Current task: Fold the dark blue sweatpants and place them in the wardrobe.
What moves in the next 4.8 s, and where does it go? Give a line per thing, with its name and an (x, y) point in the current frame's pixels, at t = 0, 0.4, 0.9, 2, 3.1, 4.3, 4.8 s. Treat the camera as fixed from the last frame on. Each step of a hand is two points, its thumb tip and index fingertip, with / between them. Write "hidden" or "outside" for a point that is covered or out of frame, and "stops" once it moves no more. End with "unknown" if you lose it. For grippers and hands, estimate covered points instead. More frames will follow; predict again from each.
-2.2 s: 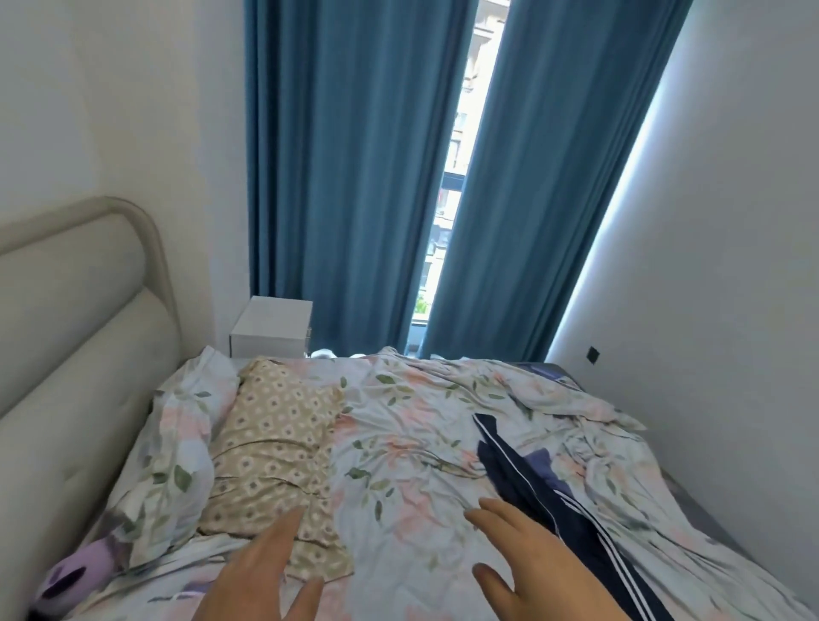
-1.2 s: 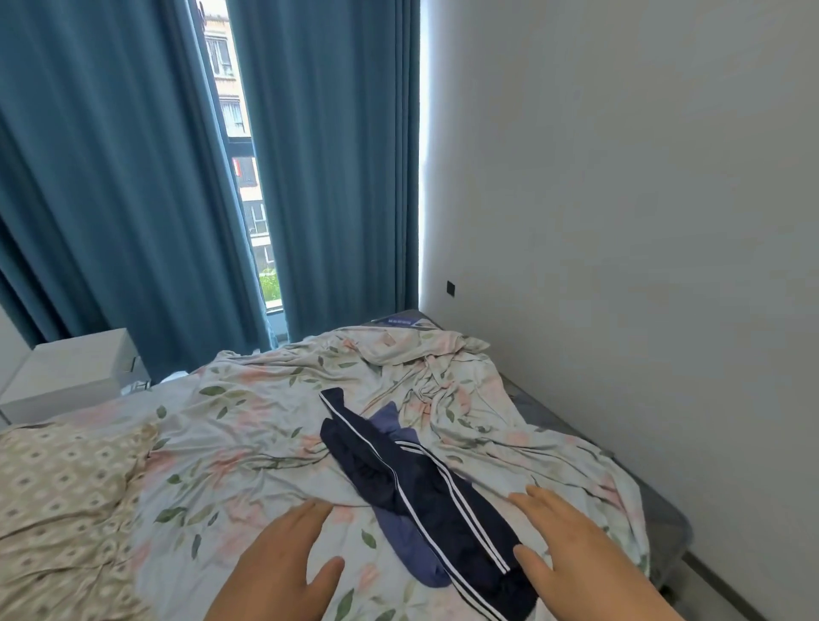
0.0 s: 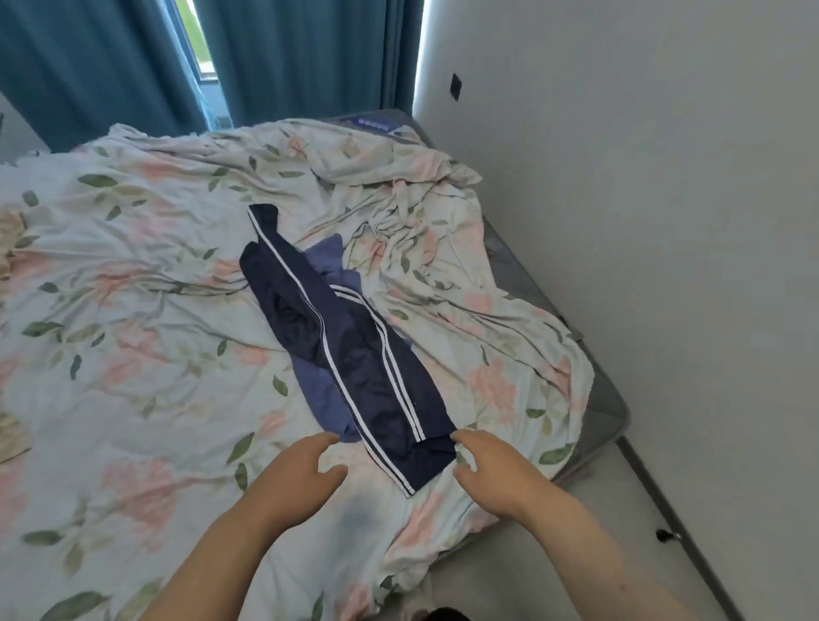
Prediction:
dark blue sweatpants with white stripes: (346, 346) (347, 344) (349, 353) (84, 286) hidden outside hidden
left hand: (342, 462)/(336, 430) (392, 499)/(394, 503) (412, 464)/(408, 461) unknown
right hand: (454, 462)/(451, 429) (437, 448)/(424, 431) (433, 443)/(406, 422) unknown

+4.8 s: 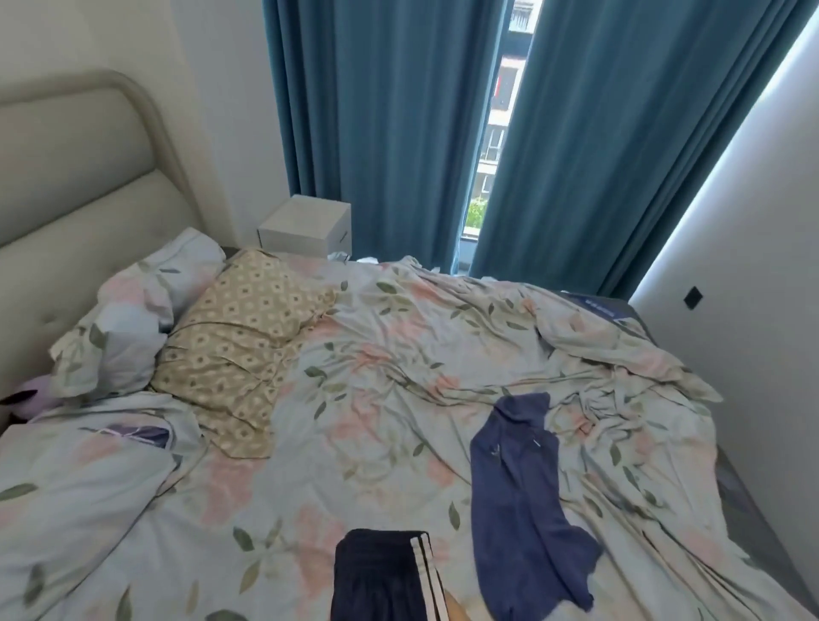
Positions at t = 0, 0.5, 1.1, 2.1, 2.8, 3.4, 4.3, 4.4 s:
dark blue sweatpants with white stripes: hidden hidden (373, 534) (362, 500) (357, 525) (353, 566) (369, 569) (371, 570)

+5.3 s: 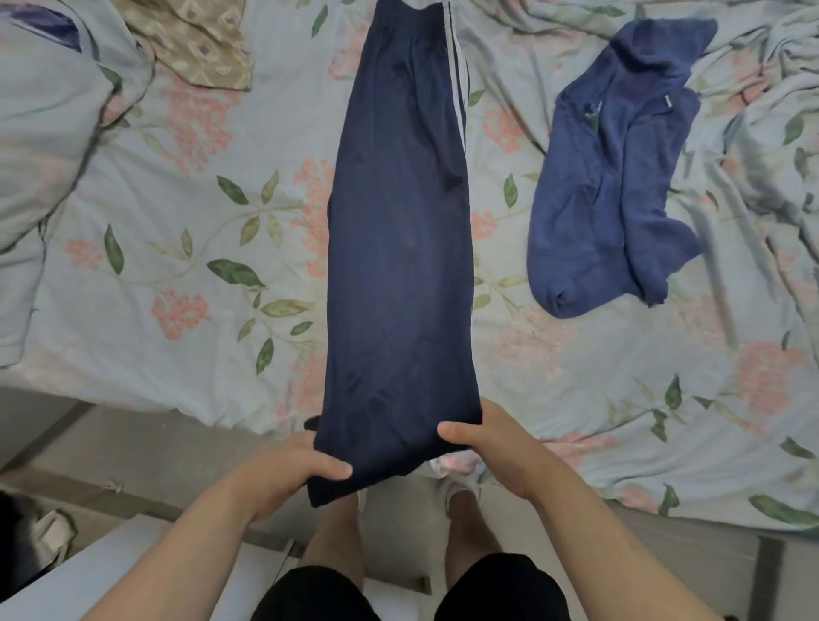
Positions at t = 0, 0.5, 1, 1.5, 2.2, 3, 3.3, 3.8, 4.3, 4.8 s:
dark blue sweatpants with white stripes: (399, 262) (398, 299) (399, 357) (349, 207) hidden (414, 415) (422, 345) (413, 355) stops
left hand: (355, 473)/(364, 441) (356, 553)/(371, 498) (317, 590)/(342, 495) unknown
right hand: (438, 426)/(427, 400) (446, 486)/(425, 459) (509, 571)/(501, 451) outside/(694, 464) unknown

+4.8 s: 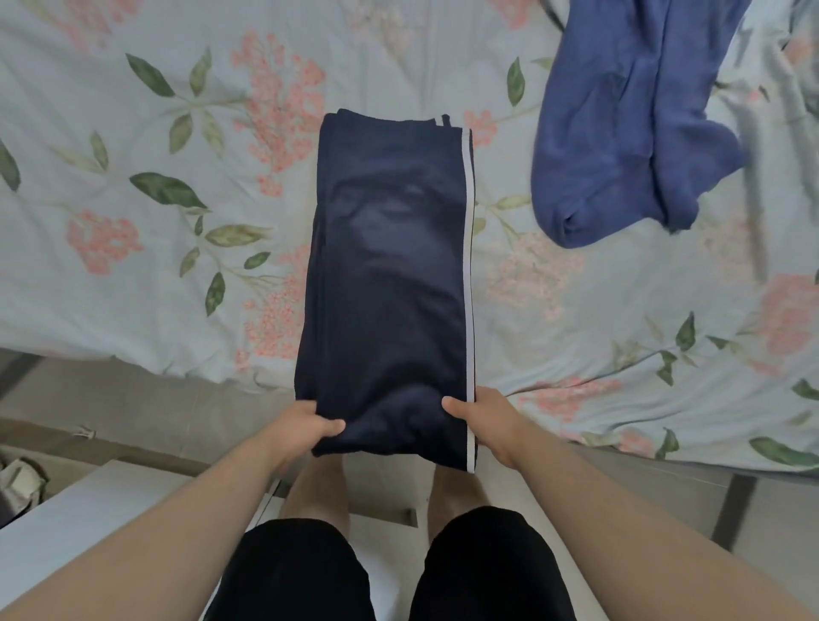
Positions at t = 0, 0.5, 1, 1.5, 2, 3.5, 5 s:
dark blue sweatpants with white stripes: (390, 288) (393, 294) (393, 328) (392, 370) (382, 253) (275, 213) hidden
left hand: (343, 426)/(342, 415) (346, 422)/(319, 391) (339, 463)/(334, 438) (314, 466)/(305, 414) (268, 190)/(313, 199) (126, 195)/(187, 173) unknown
right hand: (442, 400)/(439, 397) (443, 448)/(466, 435) (459, 447)/(450, 444) (475, 467)/(465, 432) (517, 212)/(474, 202) (340, 186)/(354, 196) unknown

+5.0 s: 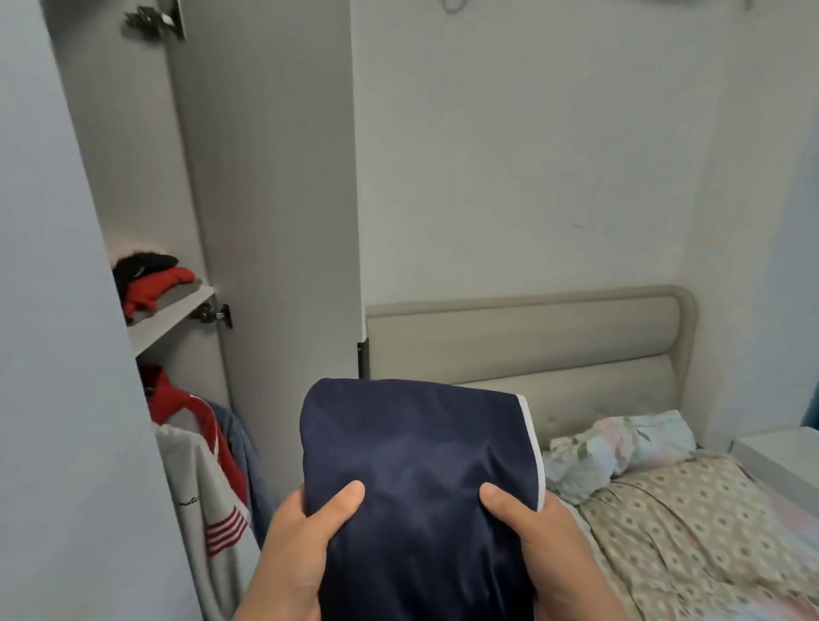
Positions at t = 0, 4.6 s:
dark blue sweatpants with white stripes: (420, 499) (117, 239)
left hand: (366, 498)/(359, 475) (155, 235)/(90, 236)
right hand: (476, 499)/(476, 475) (180, 241)/(166, 233)

